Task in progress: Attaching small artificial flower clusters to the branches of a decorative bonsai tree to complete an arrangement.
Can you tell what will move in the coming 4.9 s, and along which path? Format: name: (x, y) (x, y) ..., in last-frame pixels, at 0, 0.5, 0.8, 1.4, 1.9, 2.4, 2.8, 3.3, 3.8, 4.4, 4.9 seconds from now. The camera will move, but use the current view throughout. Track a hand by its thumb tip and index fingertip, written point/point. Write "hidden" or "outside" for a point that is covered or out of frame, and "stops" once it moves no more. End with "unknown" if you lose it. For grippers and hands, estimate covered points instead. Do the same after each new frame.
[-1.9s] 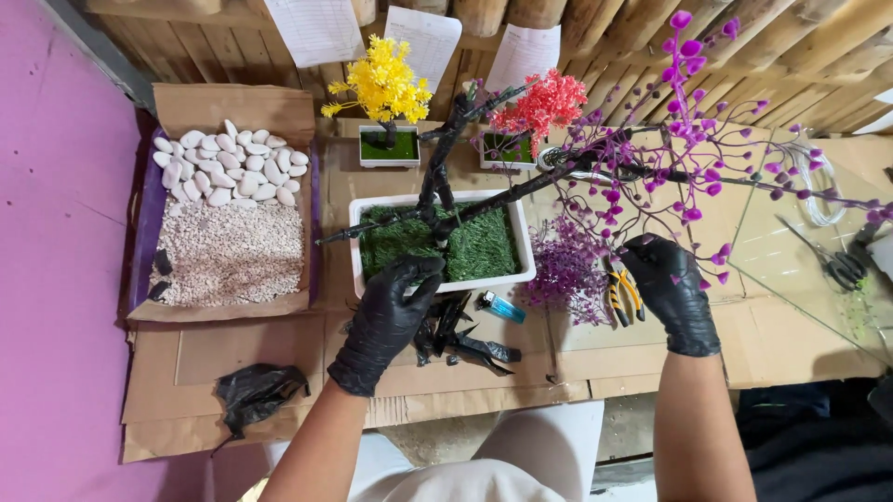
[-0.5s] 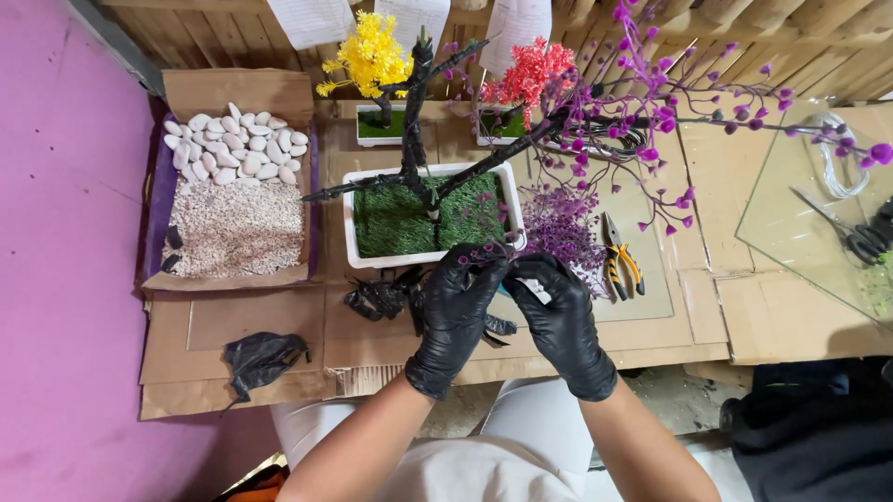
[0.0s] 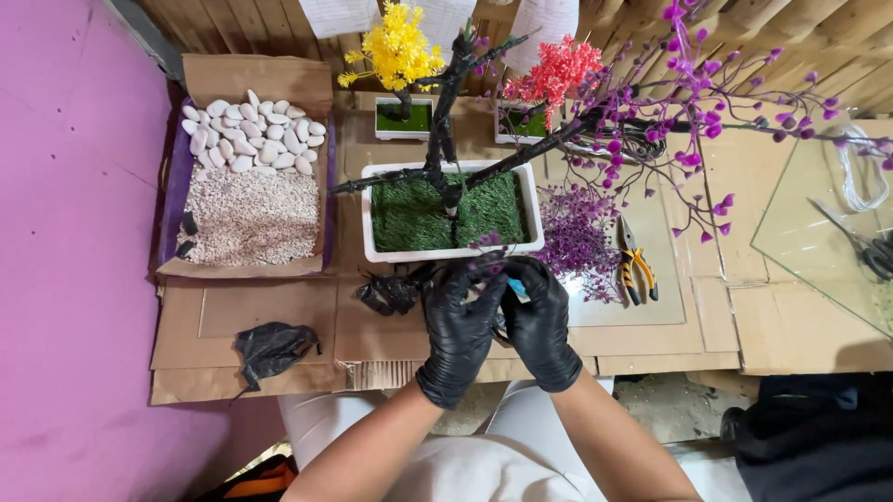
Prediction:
purple artificial flower sprig: (486, 254) (528, 217) (506, 180) (546, 200) (544, 189) (535, 182) (515, 200) (500, 201) (490, 203) (489, 205) (505, 173)
left hand: (504, 269)/(496, 251) (485, 211)/(472, 194) (490, 190)/(482, 170) (502, 171)/(501, 144) (478, 172)/(484, 157) (504, 166)/(498, 152) (493, 166)/(493, 154) (493, 175)/(497, 157) (490, 183)/(501, 161) (497, 195)/(500, 165) (417, 229)/(416, 213)
right hand: (493, 276)/(495, 264) (500, 204)/(514, 180) (493, 176)/(506, 163) (514, 187)/(504, 177) (504, 174)/(527, 160) (502, 167)/(522, 155) (517, 175)/(531, 160) (495, 176)/(504, 158) (492, 182)/(498, 156) (497, 178)/(501, 155) (552, 227)/(564, 206)

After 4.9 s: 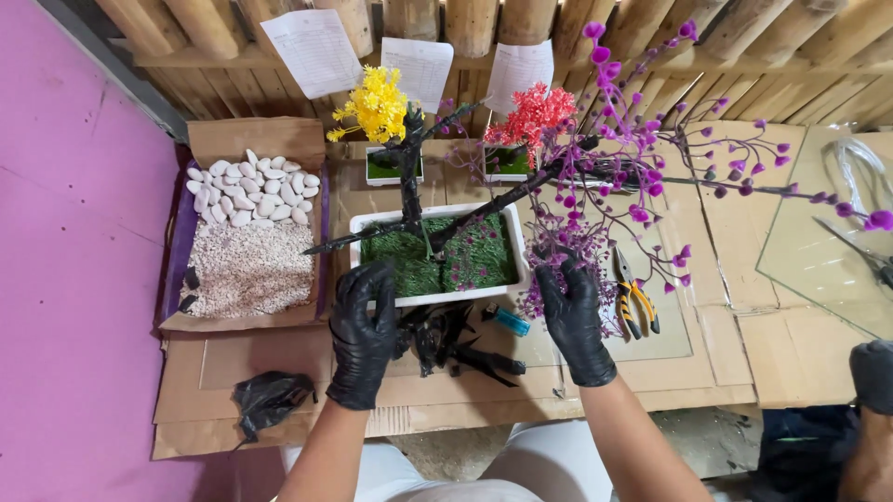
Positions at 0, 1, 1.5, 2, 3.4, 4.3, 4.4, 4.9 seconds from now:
left hand: (393, 280)/(390, 265) (403, 260)/(387, 240) (401, 273)/(402, 253) (403, 265)/(396, 257) (414, 266)/(403, 260) stops
right hand: (532, 269)/(542, 247) (495, 250)/(499, 216) (519, 266)/(530, 238) (534, 266)/(531, 243) (476, 216)/(476, 197) (548, 224)/(554, 209) (589, 229)/(591, 216) (513, 216)/(508, 199)

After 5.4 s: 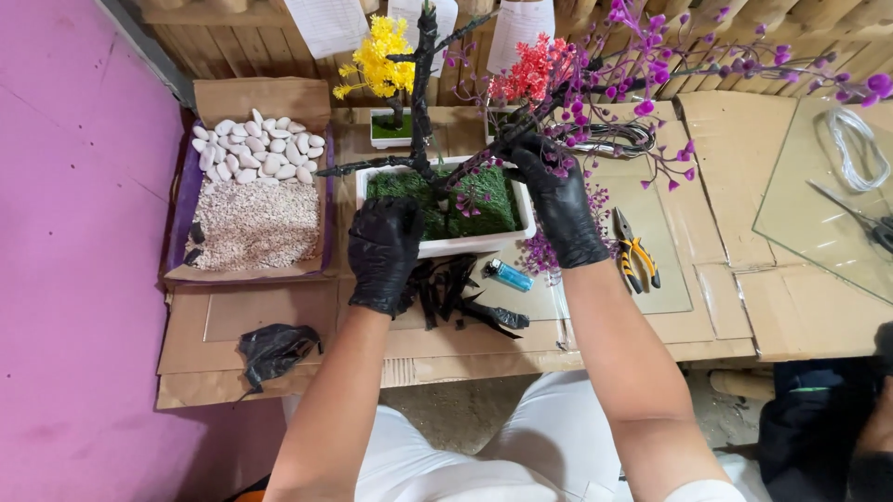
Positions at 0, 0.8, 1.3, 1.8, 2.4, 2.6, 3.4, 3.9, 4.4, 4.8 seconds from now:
purple artificial flower sprig: hidden hidden hidden hidden (633, 207) (633, 204) (669, 187) (687, 185) (587, 223) (583, 261)
left hand: (422, 210)/(413, 210) (424, 214)/(416, 210) (423, 212)/(413, 213) (539, 272)/(540, 254) (623, 212)/(612, 198) (615, 204)/(609, 206) (639, 198)/(605, 182) (618, 209)/(572, 155) (576, 241)/(574, 234) (522, 260)/(519, 243)
right hand: (512, 150)/(514, 134) (597, 259)/(598, 243) (606, 219)/(607, 212) (640, 193)/(645, 185) (629, 220)/(643, 213) (619, 213)/(630, 200) (664, 187)/(679, 183) (698, 209)/(712, 198) (579, 266)/(584, 248) (519, 272)/(530, 233)

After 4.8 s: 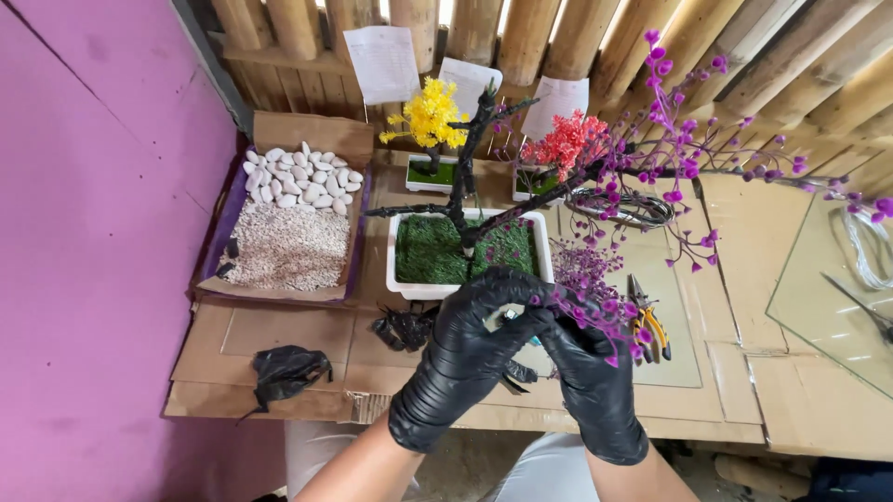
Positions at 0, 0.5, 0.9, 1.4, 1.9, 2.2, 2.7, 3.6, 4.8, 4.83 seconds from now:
purple artificial flower sprig: (603, 321) outside (547, 1) (595, 43) (572, 66) (577, 73) (561, 93) (569, 83) stops
left hand: (547, 312)/(547, 297) (448, 46)/(447, 36) (532, 49)/(527, 49) (554, 78)/(546, 78) (533, 90)/(540, 92) (539, 63)/(546, 69) (527, 90)/(532, 88) (519, 93)/(525, 94) (531, 88)/(526, 87) (530, 88)/(526, 86)
right hand: (540, 323)/(553, 288) (526, 228)/(534, 202) (522, 159)/(534, 120) (545, 123)/(534, 107) (529, 110)/(524, 106) (535, 107)/(530, 99) (539, 107)/(538, 108) (536, 99)/(535, 106) (530, 104)/(514, 101) (527, 104)/(512, 104)

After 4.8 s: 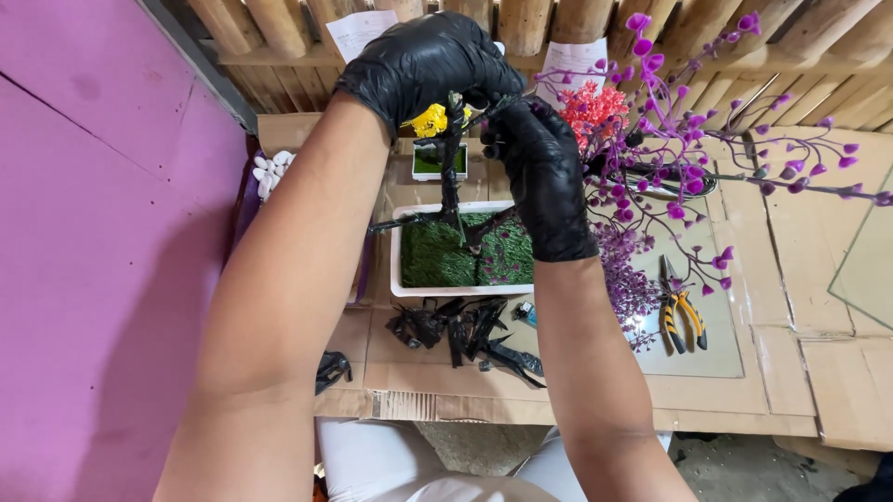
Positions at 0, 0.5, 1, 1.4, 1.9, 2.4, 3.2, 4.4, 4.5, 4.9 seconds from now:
purple artificial flower sprig: (561, 81) (559, 67) (547, 65) (547, 69) (547, 82) (539, 83) (546, 90) (563, 72) (562, 73) (568, 64)
left hand: (515, 89)/(513, 83) (523, 85)/(523, 82) (524, 65)/(529, 75) (497, 97)/(496, 93) unknown
right hand: (511, 110)/(496, 109) (516, 107)/(505, 102) (529, 101)/(516, 89) (529, 96)/(521, 87) (525, 98)/(516, 90) (522, 99)/(511, 94) (521, 102)/(515, 94) (525, 102)/(512, 84) stops

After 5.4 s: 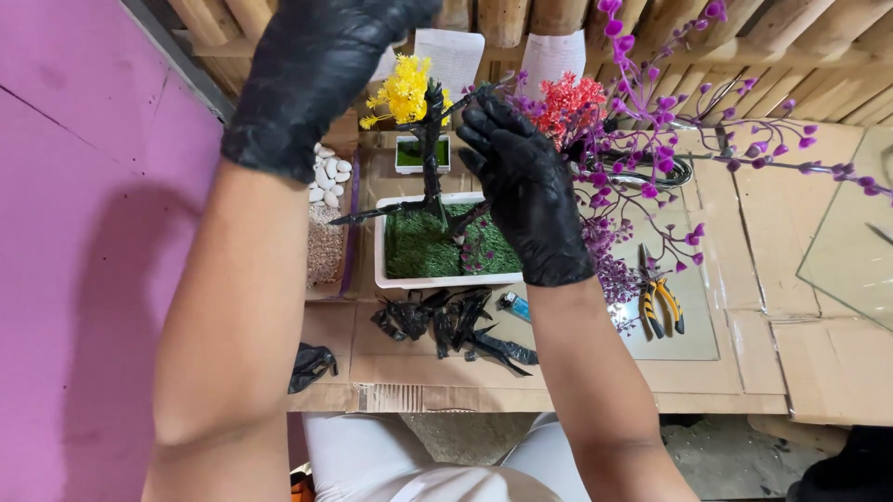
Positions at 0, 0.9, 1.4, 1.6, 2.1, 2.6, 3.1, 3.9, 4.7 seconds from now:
purple artificial flower sprig: hidden hidden hidden hidden (606, 313) (622, 283) (701, 246) (704, 242) (496, 292)
right hand: (500, 136)/(488, 99) (616, 311)/(625, 300) (623, 292)/(627, 287) (614, 298)/(616, 294) (606, 291)/(610, 286) (643, 250)/(652, 244) (698, 232)/(709, 227) (698, 237)/(716, 233) (536, 376)/(583, 307)

